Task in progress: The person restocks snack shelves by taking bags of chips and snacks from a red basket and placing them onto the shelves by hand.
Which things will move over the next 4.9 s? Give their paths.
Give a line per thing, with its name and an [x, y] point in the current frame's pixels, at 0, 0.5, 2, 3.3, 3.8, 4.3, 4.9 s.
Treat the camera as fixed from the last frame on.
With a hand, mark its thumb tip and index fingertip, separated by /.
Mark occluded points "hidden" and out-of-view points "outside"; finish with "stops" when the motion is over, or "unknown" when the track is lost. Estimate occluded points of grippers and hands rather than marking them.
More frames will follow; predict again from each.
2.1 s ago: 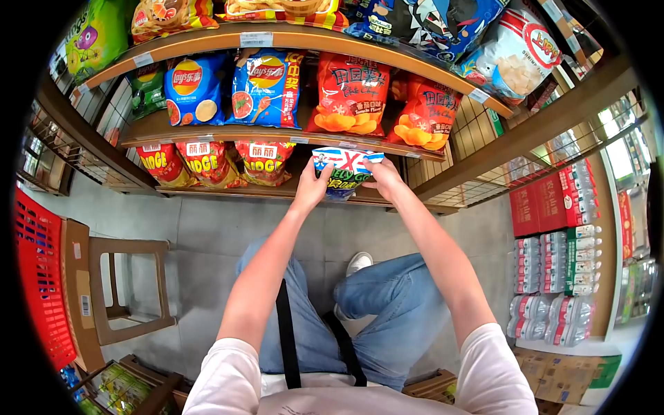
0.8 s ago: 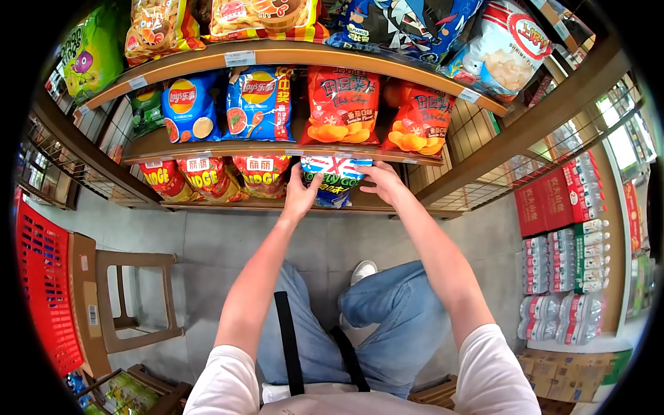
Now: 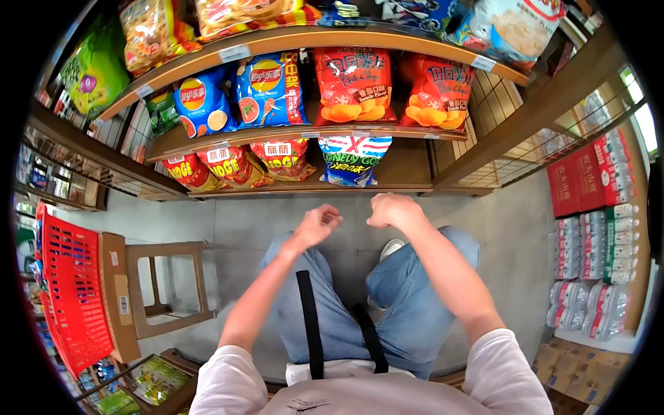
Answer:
left hand: [340, 220]/[336, 214] [366, 226]/[361, 224] unknown

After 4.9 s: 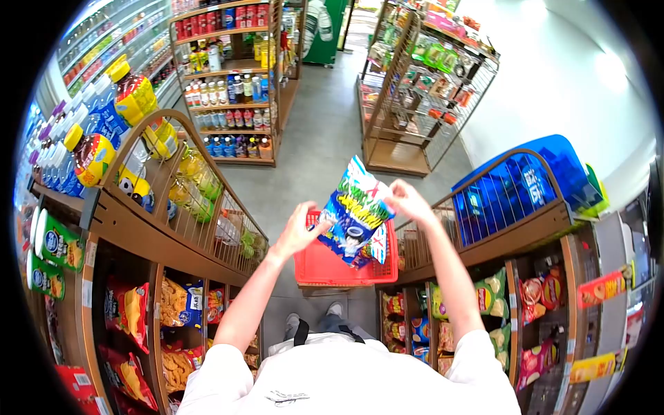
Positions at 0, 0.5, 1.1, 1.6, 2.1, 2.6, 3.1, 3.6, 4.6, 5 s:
blue Lonely God snack bag: [355, 211] [369, 206] [416, 260] [467, 373] outside outside outside outside [392, 405] [397, 401]
left hand: [328, 224]/[318, 204] [348, 216]/[350, 204] [398, 274]/[400, 253] [456, 383]/[460, 364] outside outside outside outside [387, 401]/[391, 401] [391, 396]/[395, 394]
right hand: [383, 198]/[389, 196] [438, 155]/[407, 162] [428, 269]/[428, 258] [476, 387]/[477, 374] outside outside outside outside [385, 408]/[389, 408] [390, 404]/[393, 403]

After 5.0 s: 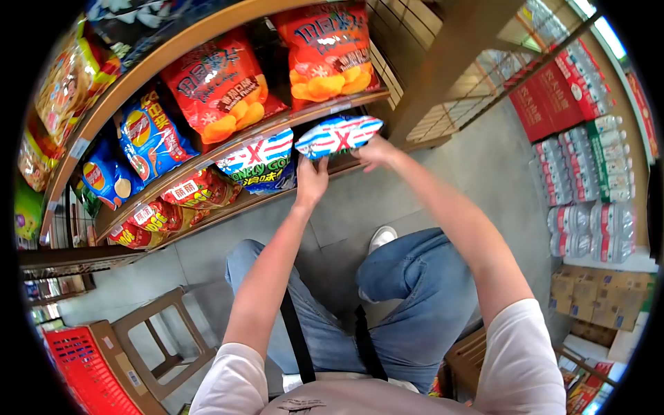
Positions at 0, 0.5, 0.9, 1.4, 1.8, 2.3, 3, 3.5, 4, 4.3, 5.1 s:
blue Lonely God snack bag: [338, 137] [329, 122] [323, 123] [334, 119] [328, 121] stops
red Ridge chips bag: [199, 191] [199, 191] [199, 191] [199, 191] [199, 191] [199, 191] [211, 177] [204, 185] [199, 193] stops
left hand: [325, 157]/[320, 148] [327, 115]/[314, 119] [320, 107]/[300, 108] [329, 117]/[304, 116] [339, 163]/[337, 165] [205, 189]/[194, 186] [217, 193]/[196, 180] [207, 193]/[191, 186] [208, 208]/[191, 198] [212, 213]/[194, 202] [215, 218]/[193, 207]
right hand: [349, 154]/[349, 142] [342, 114]/[352, 111] [331, 107]/[343, 99] [339, 126]/[365, 112] [353, 158]/[359, 155] [225, 220]/[228, 204] [207, 178]/[221, 162] [219, 195]/[221, 188] [220, 212]/[218, 199] [224, 213]/[224, 199] [226, 214]/[230, 198]

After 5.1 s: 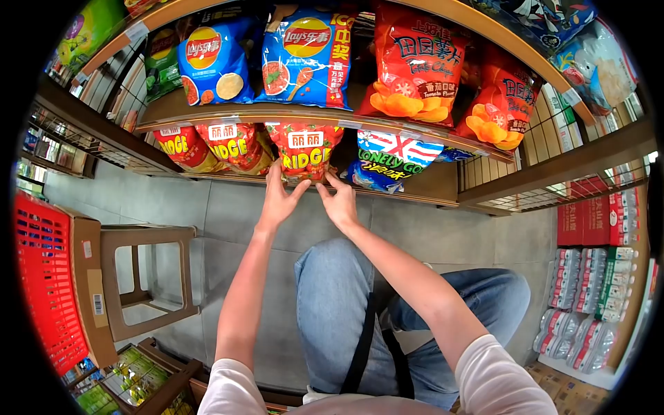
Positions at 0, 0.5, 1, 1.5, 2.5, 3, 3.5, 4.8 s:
left hand: [306, 182]/[286, 157] [303, 181]/[289, 162] [303, 182]/[287, 162] [296, 182]/[272, 163] [303, 225]/[318, 247] unknown
right hand: [319, 185]/[328, 170] [314, 178]/[324, 164] [314, 182]/[325, 166] [315, 186]/[331, 168] [465, 185]/[454, 169] unknown

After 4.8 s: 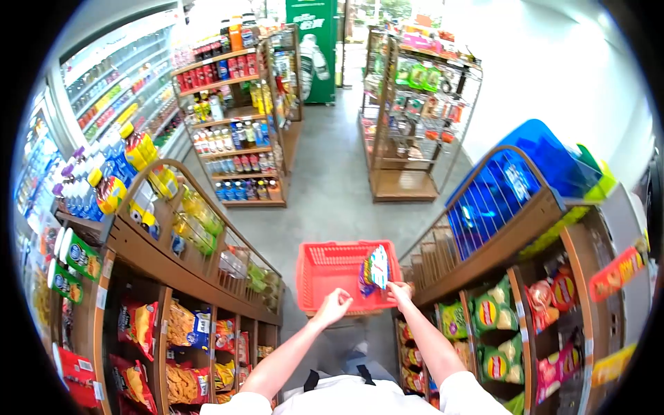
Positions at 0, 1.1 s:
blue Lonely God snack bag: [375, 271] [350, 246]
left hand: [351, 300]/[347, 297] [322, 257]/[317, 229]
right hand: [388, 283]/[392, 284] [368, 240]/[371, 239]

